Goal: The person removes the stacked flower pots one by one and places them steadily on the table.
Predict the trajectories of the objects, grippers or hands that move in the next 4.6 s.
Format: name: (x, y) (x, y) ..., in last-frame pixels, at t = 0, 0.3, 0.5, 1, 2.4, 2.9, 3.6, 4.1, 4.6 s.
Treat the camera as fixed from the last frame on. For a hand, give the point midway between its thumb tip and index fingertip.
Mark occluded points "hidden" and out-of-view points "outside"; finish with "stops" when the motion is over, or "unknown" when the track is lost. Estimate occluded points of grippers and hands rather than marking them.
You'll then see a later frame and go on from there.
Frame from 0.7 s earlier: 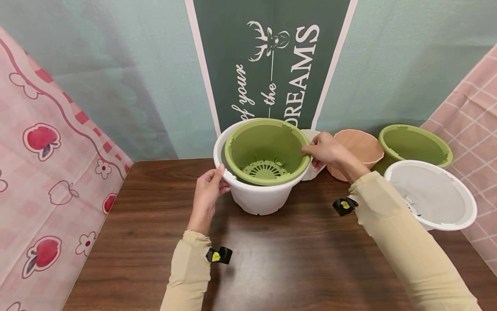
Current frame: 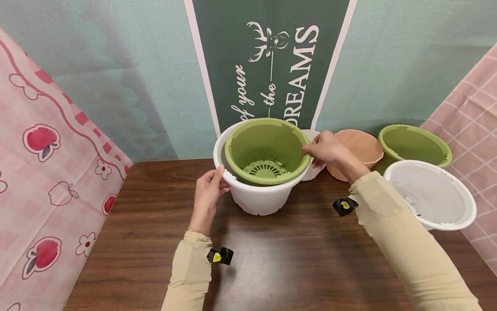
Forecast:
right hand: (312, 154) (313, 152) (313, 151) (312, 149) (312, 148) (313, 148) (313, 143) (313, 136) (316, 134)

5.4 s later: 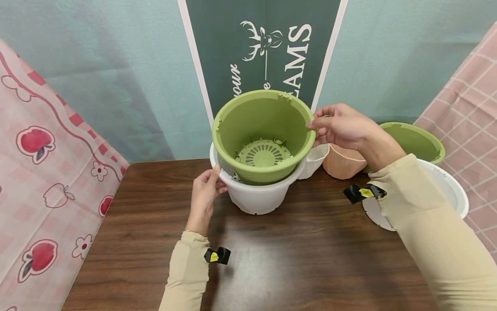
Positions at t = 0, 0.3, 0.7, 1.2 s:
green plastic flower pot: (264, 137) (264, 134) (263, 130) (263, 123)
right hand: (313, 124) (315, 119) (314, 113) (315, 105)

